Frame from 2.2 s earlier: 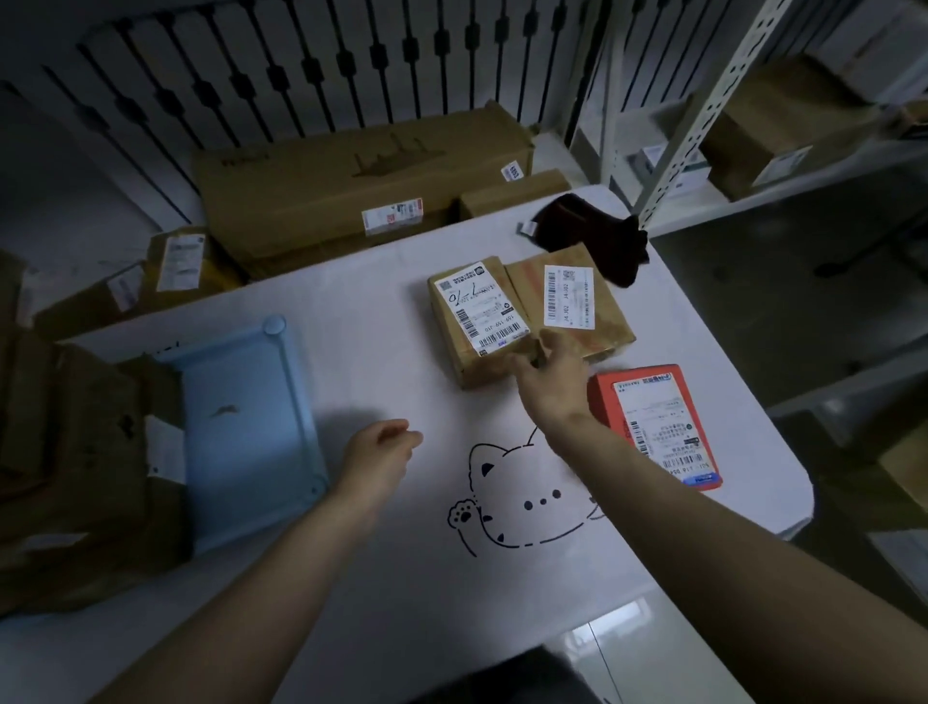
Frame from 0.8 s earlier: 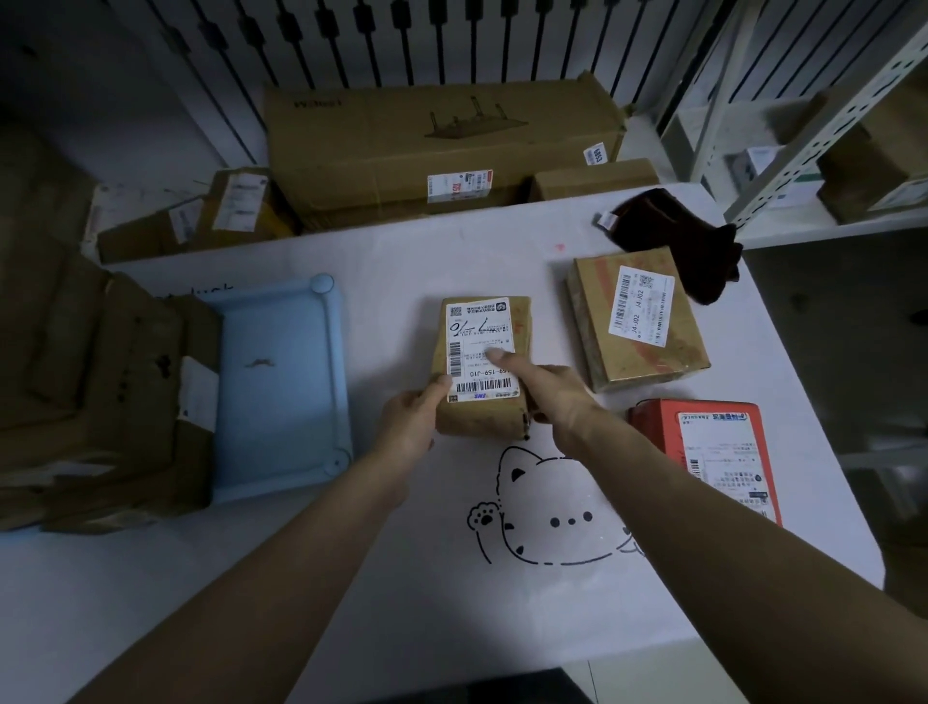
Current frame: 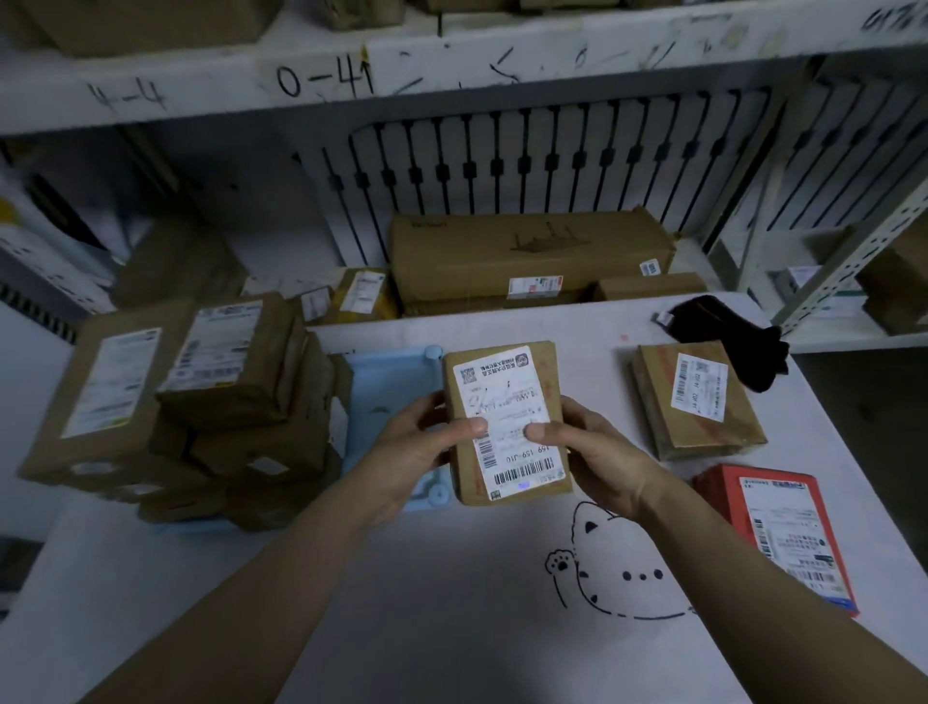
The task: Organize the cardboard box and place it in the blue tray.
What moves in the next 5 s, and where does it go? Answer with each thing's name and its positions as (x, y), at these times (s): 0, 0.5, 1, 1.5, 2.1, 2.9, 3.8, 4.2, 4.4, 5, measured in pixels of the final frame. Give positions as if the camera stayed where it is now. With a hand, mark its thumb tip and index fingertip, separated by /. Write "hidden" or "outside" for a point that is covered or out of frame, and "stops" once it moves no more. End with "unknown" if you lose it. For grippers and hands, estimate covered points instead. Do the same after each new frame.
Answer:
small cardboard box with large handwritten label: (508, 422) (474, 395) (463, 370) (464, 365) (473, 378) (469, 394) (477, 399) (481, 406) (485, 405) (471, 389)
left hand: (493, 429)/(477, 402) (455, 438)/(428, 355) (437, 447)/(415, 332) (442, 437)/(416, 325) (438, 413)/(394, 299) (442, 453)/(429, 348) (472, 459)/(452, 336) (457, 465)/(439, 356) (455, 469)/(434, 347) (452, 447)/(403, 311)
right hand: (526, 439)/(516, 404) (497, 463)/(494, 398) (501, 454)/(498, 354) (503, 444)/(506, 348) (511, 437)/(531, 336) (501, 440)/(531, 313) (490, 451)/(503, 337) (501, 461)/(527, 342) (495, 469)/(511, 361) (494, 445)/(515, 330)

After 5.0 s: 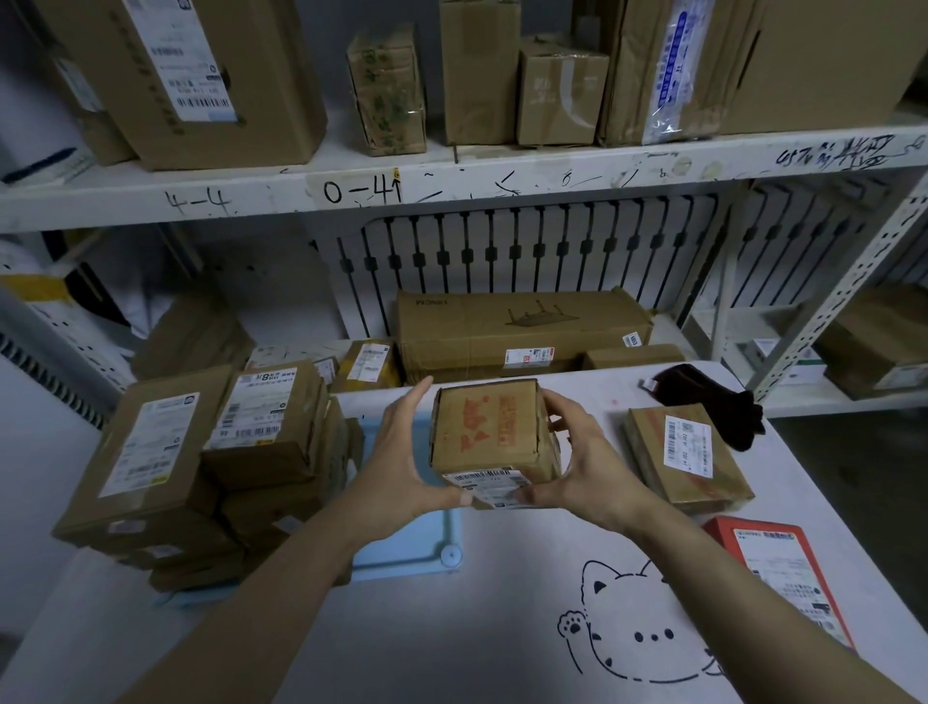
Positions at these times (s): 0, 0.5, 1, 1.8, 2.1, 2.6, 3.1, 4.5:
small cardboard box with large handwritten label: (494, 441) (493, 452) (497, 452) (490, 451) (497, 448) (490, 461) (488, 437) (490, 429)
left hand: (477, 496)/(432, 376) (489, 497)/(470, 392) (459, 505)/(437, 404) (481, 503)/(460, 397) (480, 510)/(452, 404) (484, 512)/(461, 435) (475, 500)/(440, 398) (452, 488)/(441, 392)
right hand: (513, 495)/(527, 392) (500, 501)/(512, 387) (524, 505)/(534, 410) (506, 490)/(521, 377) (510, 504)/(518, 403) (506, 481)/(517, 403) (526, 434)/(510, 401) (543, 451)/(510, 414)

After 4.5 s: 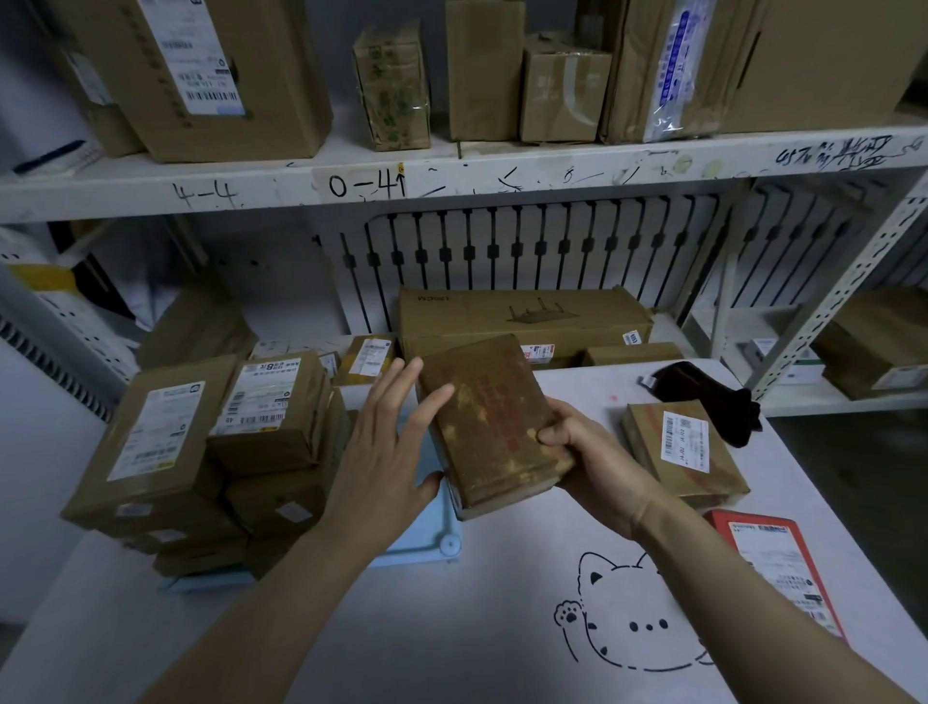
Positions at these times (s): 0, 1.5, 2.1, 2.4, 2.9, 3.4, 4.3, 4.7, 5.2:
small cardboard box with large handwritten label: (490, 424) (97, 394) (127, 396) stops
flat cardboard box with red stripe and tilted label: (684, 453) (684, 453) (684, 453) (684, 453) (684, 453) (684, 453) (662, 460) (611, 457) (545, 466)
left hand: (452, 476)/(442, 381) (21, 382)/(84, 404) (79, 388)/(125, 409) (48, 383)/(76, 399) (297, 382)/(307, 377) (527, 492)/(538, 486) (597, 498)/(589, 494) (590, 487)/(574, 485) (515, 440)/(523, 457)
right hand: (541, 439)/(509, 404) (140, 380)/(139, 383) (143, 396)/(128, 389) (156, 400)/(168, 386) (378, 414)/(364, 415) (628, 492)/(622, 488) (670, 460)/(732, 453) (629, 443)/(643, 454) (588, 473)/(580, 459)

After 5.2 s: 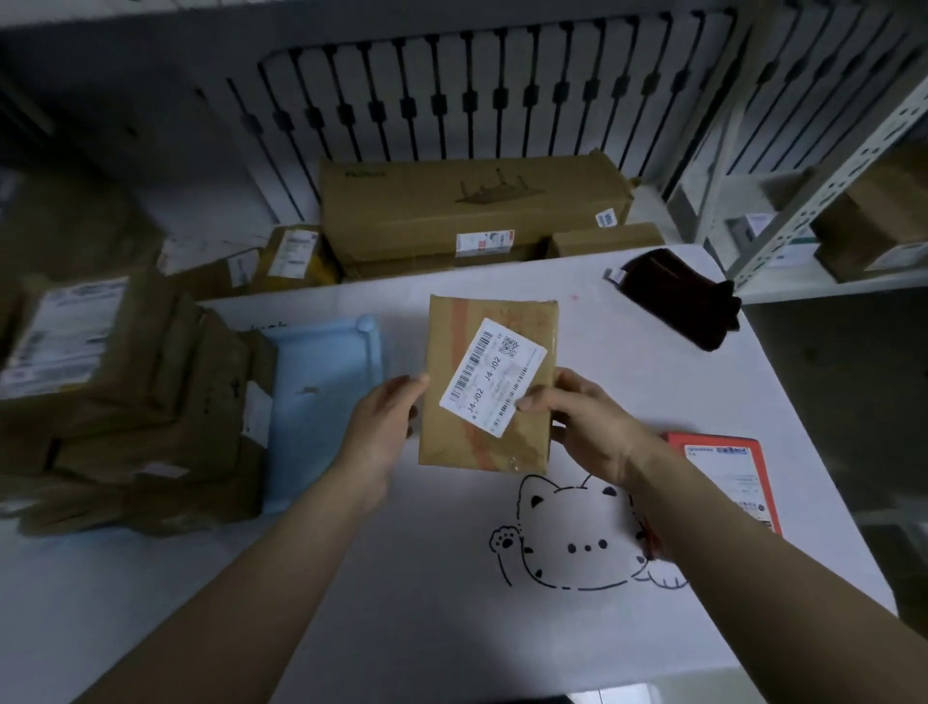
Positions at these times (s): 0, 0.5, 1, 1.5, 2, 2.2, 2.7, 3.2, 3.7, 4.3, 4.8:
flat cardboard box with red stripe and tilted label: (489, 383) (435, 398) (428, 362) (401, 359) (396, 365) (405, 366) (410, 362) (420, 362) stops
left hand: (431, 373)/(444, 390) (358, 402)/(367, 380) (337, 432)/(324, 355) (321, 418)/(246, 293) (335, 445)/(309, 344) (309, 454)/(282, 350) (312, 437)/(285, 329) (394, 433)/(358, 307) (339, 436)/(321, 331) (338, 436)/(319, 334) (369, 426)/(354, 315)
right hand: (521, 410)/(519, 384) (462, 442)/(454, 391) (449, 456)/(445, 363) (445, 438)/(430, 343) (425, 429)/(417, 305) (425, 432)/(463, 292) (444, 425)/(457, 346) (417, 418)/(419, 324) (421, 427)/(452, 317) (419, 427)/(430, 342) (420, 425)/(420, 315)

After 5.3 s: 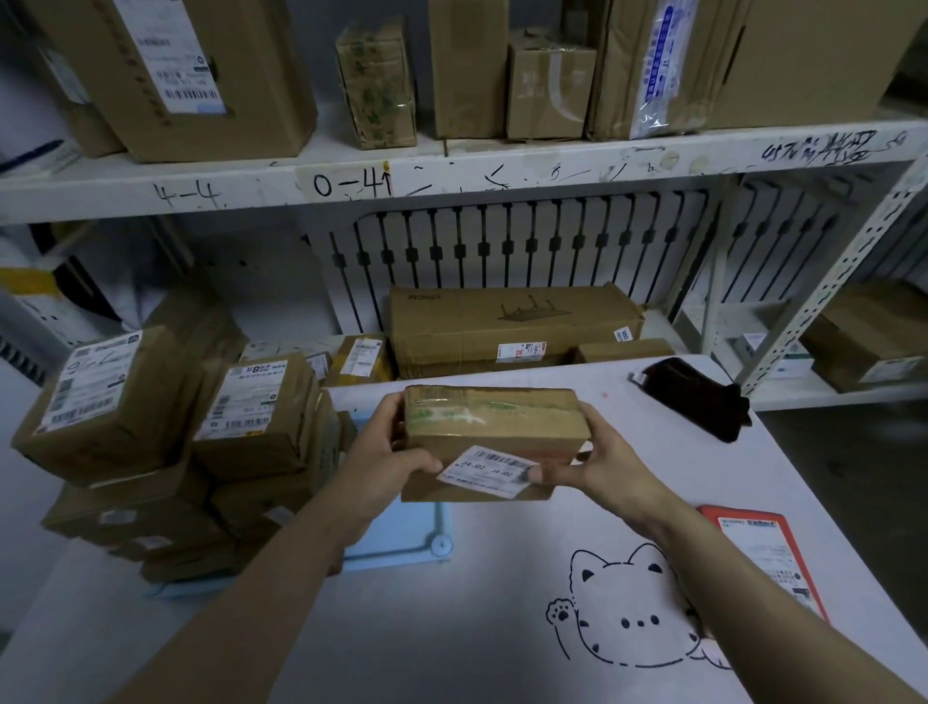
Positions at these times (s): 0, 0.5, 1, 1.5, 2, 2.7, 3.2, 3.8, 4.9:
flat cardboard box with red stripe and tilted label: (493, 441) (484, 437) (494, 438) (485, 443) (476, 449) (488, 422) (476, 410) (486, 404) (254, 359)
left hand: (437, 468)/(436, 403) (432, 462)/(416, 384) (476, 468)/(469, 393) (451, 492)/(444, 415) (446, 479)/(442, 422) (450, 461)/(435, 388) (422, 447)/(424, 400) (436, 443)/(429, 382) (107, 398)/(62, 397)
right hand: (529, 477)/(545, 406) (531, 479)/(536, 419) (511, 474)/(516, 403) (517, 479)/(523, 410) (515, 460)/(519, 414) (537, 447)/(524, 396) (531, 423)/(514, 400) (546, 409)/(520, 385) (302, 355)/(317, 371)

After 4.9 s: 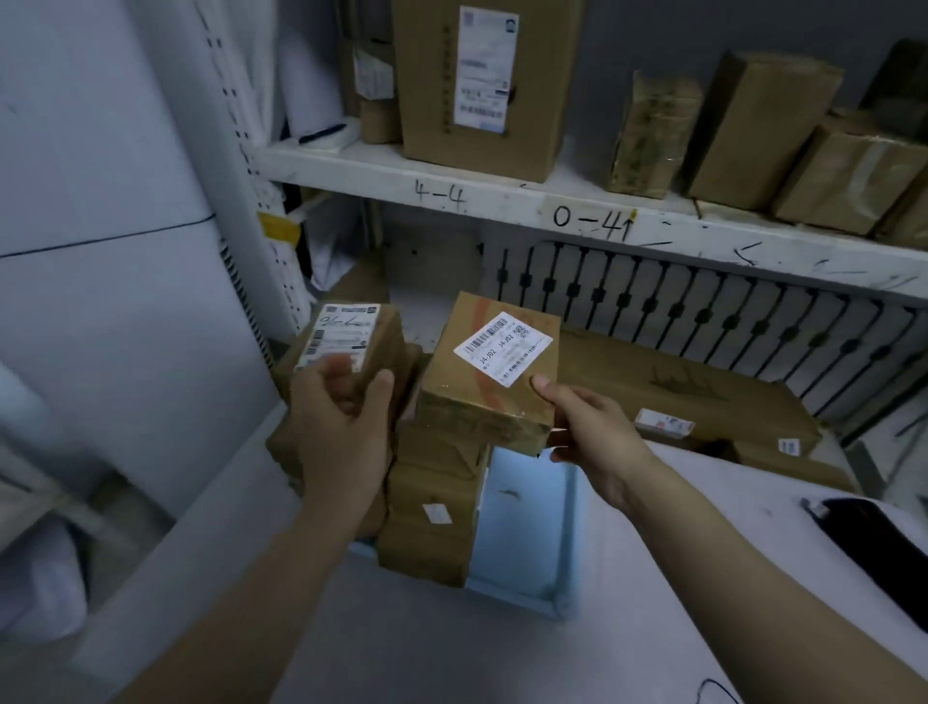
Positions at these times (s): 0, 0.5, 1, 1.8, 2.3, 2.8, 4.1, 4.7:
small cardboard box with large handwritten label: (344, 353) (337, 352) (336, 354) (379, 378) stops
flat cardboard box with red stripe and tilted label: (493, 370) (428, 369) (428, 372) (483, 392) stops
red box with white label: outside outside outside outside outside outside (821, 625) (819, 588)
left hand: (383, 368)/(348, 355) (364, 369)/(310, 338) (361, 374)/(315, 345) (646, 596)/(667, 580) outside outside (687, 632)/(640, 521) (661, 582)/(622, 442)
right hand: (534, 380)/(530, 396) (473, 368)/(478, 384) (477, 372)/(478, 394) (738, 604)/(724, 620) outside outside (714, 646)/(694, 560) (705, 613)/(729, 513)

